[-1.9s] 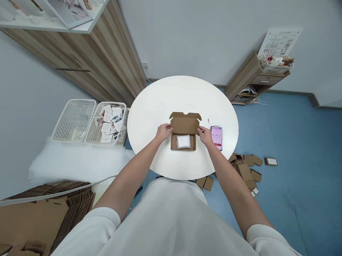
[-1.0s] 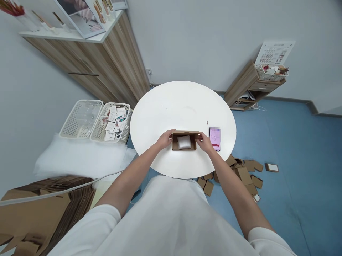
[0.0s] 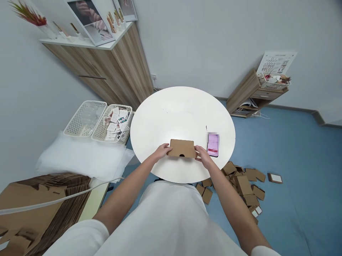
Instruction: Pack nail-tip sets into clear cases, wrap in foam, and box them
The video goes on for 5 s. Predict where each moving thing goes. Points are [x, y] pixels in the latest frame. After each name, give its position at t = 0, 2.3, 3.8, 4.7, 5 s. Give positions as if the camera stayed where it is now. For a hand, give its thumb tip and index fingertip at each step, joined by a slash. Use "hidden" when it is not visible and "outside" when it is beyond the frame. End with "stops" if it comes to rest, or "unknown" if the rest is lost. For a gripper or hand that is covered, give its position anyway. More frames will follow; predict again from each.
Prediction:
left hand: [171, 148]/[170, 145] [160, 145]/[162, 140] [161, 143]/[165, 139] [166, 151]/[168, 145] [168, 154]/[169, 147]
right hand: [197, 149]/[194, 148] [183, 152]/[184, 145] [187, 150]/[185, 148] [190, 153]/[191, 147] [191, 155]/[192, 149]

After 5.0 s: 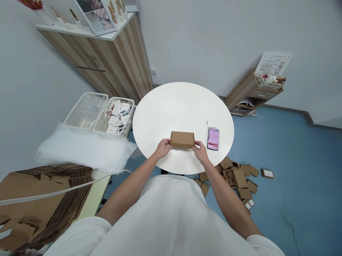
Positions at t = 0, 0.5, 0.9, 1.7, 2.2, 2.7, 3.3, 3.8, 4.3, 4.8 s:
brown cardboard mailer box: [182, 140] [180, 150] [179, 150] [185, 153] [189, 152] [233, 176] [244, 179] stops
left hand: [171, 146]/[172, 140] [176, 153]/[172, 146] [178, 152]/[172, 144] [176, 149]/[173, 143] [190, 148]/[186, 141] [256, 175]/[250, 163] [254, 172]/[251, 162] [196, 150]/[194, 143] [146, 154]/[146, 150] [136, 149]/[134, 147]
right hand: [194, 147]/[194, 142] [191, 153]/[196, 147] [191, 153]/[196, 147] [196, 155]/[197, 152] [206, 158]/[209, 152] [263, 193]/[269, 193] [264, 192]/[269, 191] [217, 157]/[215, 155] [162, 150]/[162, 147] [146, 141]/[146, 140]

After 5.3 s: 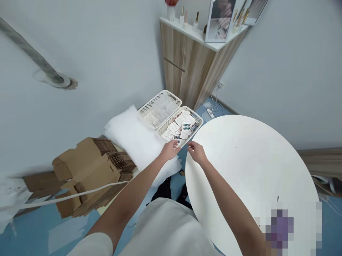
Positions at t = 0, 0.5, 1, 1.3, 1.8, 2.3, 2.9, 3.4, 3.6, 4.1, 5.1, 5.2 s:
card of pink-brown nail tips: hidden hidden hidden [175, 134] [181, 135] [214, 172] [243, 201] [228, 188] [221, 181] [210, 168] [202, 147] [203, 146]
left hand: [180, 149]/[178, 144] [181, 141]/[180, 139] [177, 137]/[178, 136] [173, 134]/[171, 130] [179, 138]/[181, 135] [210, 168]/[210, 170] [241, 206]/[235, 198] [223, 190]/[219, 178] [216, 185]/[216, 169] [204, 173]/[208, 158] [197, 149]/[201, 142] [196, 149]/[201, 141]
right hand: [189, 149]/[187, 145] [187, 135]/[185, 132] [186, 134]/[184, 131] [182, 132]/[181, 131] [182, 136]/[182, 135] [223, 180]/[223, 174] [254, 207]/[248, 198] [235, 197]/[236, 185] [222, 194]/[230, 178] [212, 179]/[218, 165] [203, 155]/[208, 147] [203, 154]/[208, 146]

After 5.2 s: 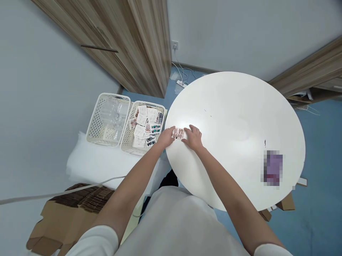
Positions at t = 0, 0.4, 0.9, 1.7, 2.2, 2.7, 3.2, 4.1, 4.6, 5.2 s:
clear hinged plastic case: hidden hidden hidden hidden hidden hidden [112, 128] [110, 133] [107, 162] [190, 202]
left hand: [174, 139]/[175, 128] [173, 139]/[175, 127] [174, 141]/[172, 125] [166, 173]/[157, 159] [133, 184]/[124, 172] [108, 167]/[103, 157] [109, 132]/[109, 127] [105, 134]/[102, 132] [99, 167]/[103, 159] [181, 203]/[181, 187]
right hand: [182, 140]/[184, 129] [183, 140]/[184, 129] [182, 141]/[186, 127] [186, 164]/[181, 154] [157, 173]/[152, 168] [126, 157]/[124, 152] [119, 128]/[119, 125] [111, 132]/[111, 129] [108, 156]/[112, 145] [193, 224]/[201, 202]

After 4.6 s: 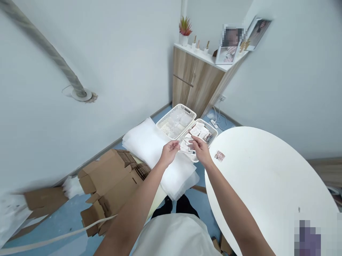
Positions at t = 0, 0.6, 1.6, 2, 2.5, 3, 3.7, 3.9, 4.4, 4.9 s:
clear hinged plastic case: [185, 145] [253, 207] outside [301, 250] outside outside outside outside outside [313, 253]
left hand: [181, 145]/[180, 142] [243, 200]/[238, 191] outside/[297, 230] [284, 255]/[290, 226] outside/[299, 237] outside/[301, 238] outside/[295, 227] outside/[296, 228] outside/[296, 231] [298, 255]/[289, 222]
right hand: [193, 141]/[192, 136] [251, 225]/[263, 207] outside outside/[300, 250] outside outside outside outside outside outside/[314, 255]

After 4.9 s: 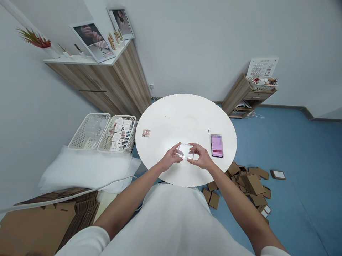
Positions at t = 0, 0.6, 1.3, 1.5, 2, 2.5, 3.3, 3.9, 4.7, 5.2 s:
left hand: [182, 158]/[181, 144] [180, 157]/[180, 153] [181, 160]/[182, 157] [180, 160]/[180, 157] [181, 161]/[181, 159] [181, 159]/[181, 157] [182, 162]/[181, 157] [152, 153]/[153, 147] [143, 141]/[145, 130] [143, 140]/[146, 131]
right hand: [189, 161]/[190, 151] [193, 150]/[191, 148] [196, 141]/[191, 144] [201, 148]/[196, 148] [194, 161]/[191, 157] [191, 159]/[190, 157] [192, 162]/[191, 157] [175, 155]/[177, 149] [149, 139]/[152, 131] [150, 139]/[152, 131]

